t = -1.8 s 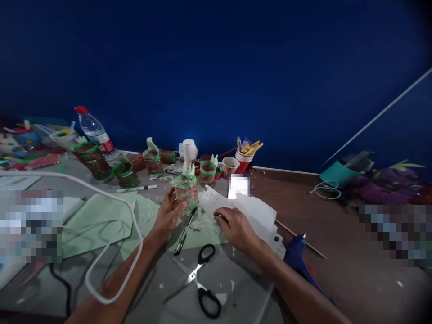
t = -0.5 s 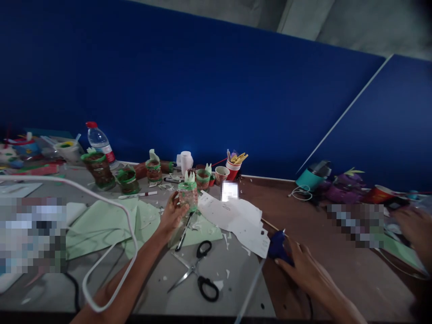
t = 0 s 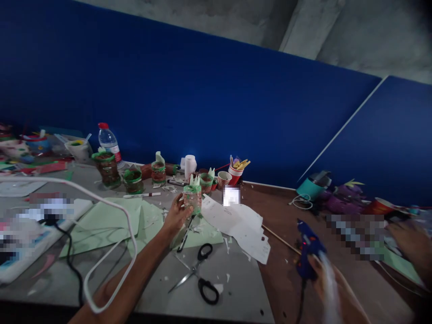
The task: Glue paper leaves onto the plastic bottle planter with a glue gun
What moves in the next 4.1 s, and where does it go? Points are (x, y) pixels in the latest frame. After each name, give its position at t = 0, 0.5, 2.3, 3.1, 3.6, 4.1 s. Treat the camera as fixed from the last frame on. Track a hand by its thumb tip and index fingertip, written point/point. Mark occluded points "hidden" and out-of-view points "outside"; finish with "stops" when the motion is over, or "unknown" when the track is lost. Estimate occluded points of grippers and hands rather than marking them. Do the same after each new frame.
blue hot glue gun: (261, 234) (235, 208) (215, 216) (221, 210) stops

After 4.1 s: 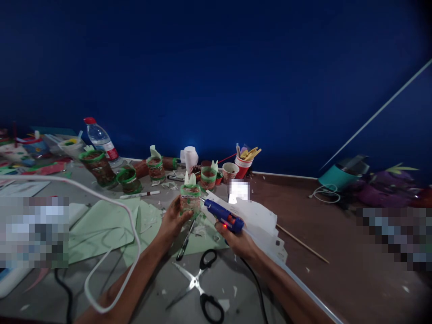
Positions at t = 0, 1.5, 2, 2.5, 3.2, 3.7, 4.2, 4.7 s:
blue hot glue gun: (225, 217) (225, 216) (227, 214) (228, 212) (236, 206) (293, 233) (293, 254) (289, 250)
left hand: (194, 210)/(190, 195) (194, 210)/(193, 198) (194, 211)/(193, 200) (192, 210)/(189, 207) (189, 206)/(187, 198) (191, 207)/(187, 199) (192, 209)/(191, 197) (190, 206)/(188, 196)
right hand: (217, 224)/(222, 227) (218, 222)/(227, 231) (219, 218)/(225, 228) (219, 218)/(226, 228) (227, 212)/(220, 216) (293, 248)/(291, 238) (306, 257)/(298, 244) (199, 234)/(199, 236)

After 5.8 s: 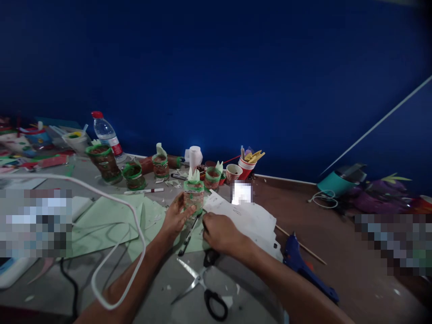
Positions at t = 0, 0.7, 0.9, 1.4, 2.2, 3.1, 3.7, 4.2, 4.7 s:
plastic bottle planter with green trim and paper leaves: (194, 196) (194, 197) (195, 197) (195, 197) (194, 197) (194, 196) (195, 197) (196, 199) (201, 202)
left hand: (196, 205)/(194, 195) (197, 205)/(193, 195) (197, 205)/(193, 195) (199, 204)/(196, 195) (199, 204)/(197, 195) (199, 205)/(194, 198) (199, 206)/(194, 195) (199, 208)/(194, 194) (203, 212)/(200, 198)
right hand: (207, 230)/(204, 226) (217, 205)/(215, 203) (216, 205)/(215, 209) (210, 222)/(205, 225) (202, 236)/(202, 237) (219, 203)/(222, 208) (220, 206)/(218, 203) (221, 204)/(220, 202) (220, 204)/(221, 206)

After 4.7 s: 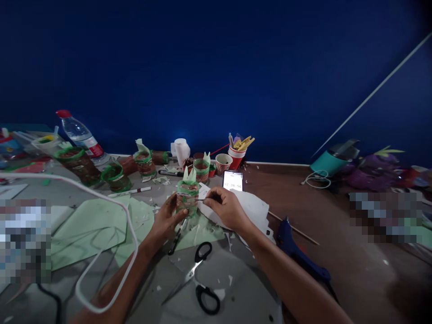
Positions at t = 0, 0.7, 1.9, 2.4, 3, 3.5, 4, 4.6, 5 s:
left hand: (189, 209)/(187, 194) (191, 212)/(191, 195) (193, 214)/(193, 198) (192, 213)/(193, 199) (192, 215)/(193, 199) (193, 214)/(194, 200) (188, 210)/(190, 197) (190, 212)/(193, 199) (185, 205)/(184, 197)
right hand: (205, 199)/(207, 200) (206, 197)/(208, 200) (206, 197)/(209, 200) (205, 196)/(210, 199) (204, 197)/(202, 196) (207, 195)/(203, 197) (214, 189)/(207, 190) (207, 198)/(198, 194) (213, 192)/(208, 191)

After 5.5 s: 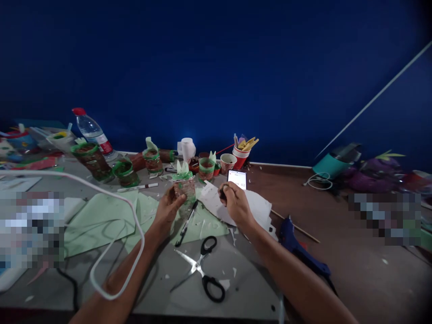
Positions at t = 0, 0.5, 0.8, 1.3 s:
left hand: (187, 194)/(182, 195) (188, 194)/(181, 197) (190, 195)/(186, 190) (191, 198)/(186, 186)
right hand: (222, 186)/(221, 193) (231, 196)/(235, 209) (230, 219)/(222, 219) (220, 219)/(211, 221)

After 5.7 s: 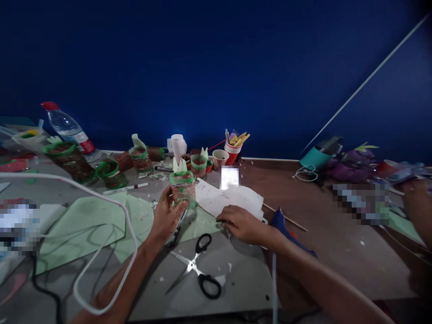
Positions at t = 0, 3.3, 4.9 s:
right hand: (222, 223)/(216, 224) (234, 209)/(224, 208) (290, 243)/(288, 224)

